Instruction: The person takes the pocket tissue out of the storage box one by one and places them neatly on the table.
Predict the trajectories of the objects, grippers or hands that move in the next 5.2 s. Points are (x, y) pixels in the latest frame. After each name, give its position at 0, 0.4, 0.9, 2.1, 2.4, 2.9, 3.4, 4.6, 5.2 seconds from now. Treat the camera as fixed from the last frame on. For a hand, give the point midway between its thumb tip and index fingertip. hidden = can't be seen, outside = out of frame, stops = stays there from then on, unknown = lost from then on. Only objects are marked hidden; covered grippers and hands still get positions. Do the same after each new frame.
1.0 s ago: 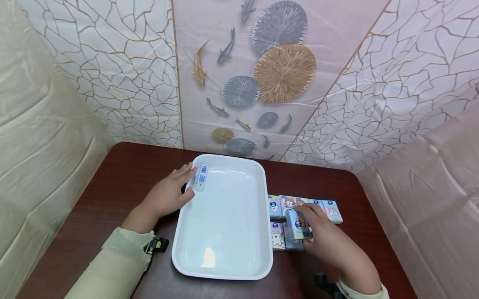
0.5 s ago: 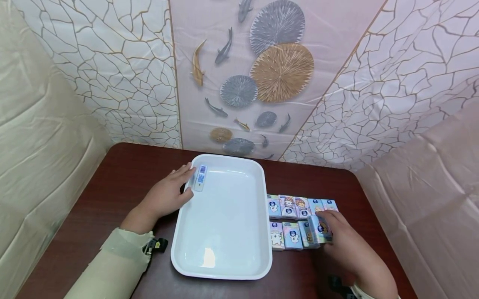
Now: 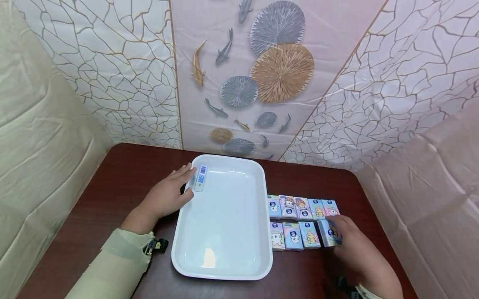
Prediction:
right hand: (334, 232) (331, 234) (328, 235) (315, 226) (294, 219) (261, 210) (235, 202) (212, 180) (204, 174)

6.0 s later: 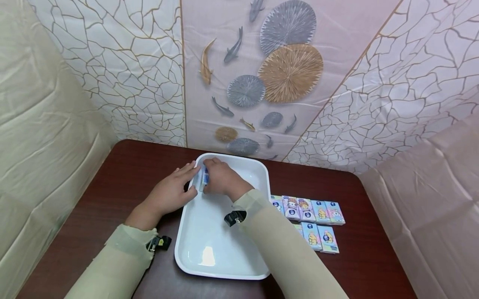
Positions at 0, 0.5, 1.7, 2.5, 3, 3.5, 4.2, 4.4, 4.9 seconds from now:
blue pocket tissue pack with white cartoon: (204, 178) (211, 181) (233, 197) (263, 207) (289, 217) (317, 231) (345, 238) stops
right hand: (209, 175) (219, 180) (240, 197) (266, 206) (292, 216) (322, 228) (350, 234) (352, 235) (346, 234)

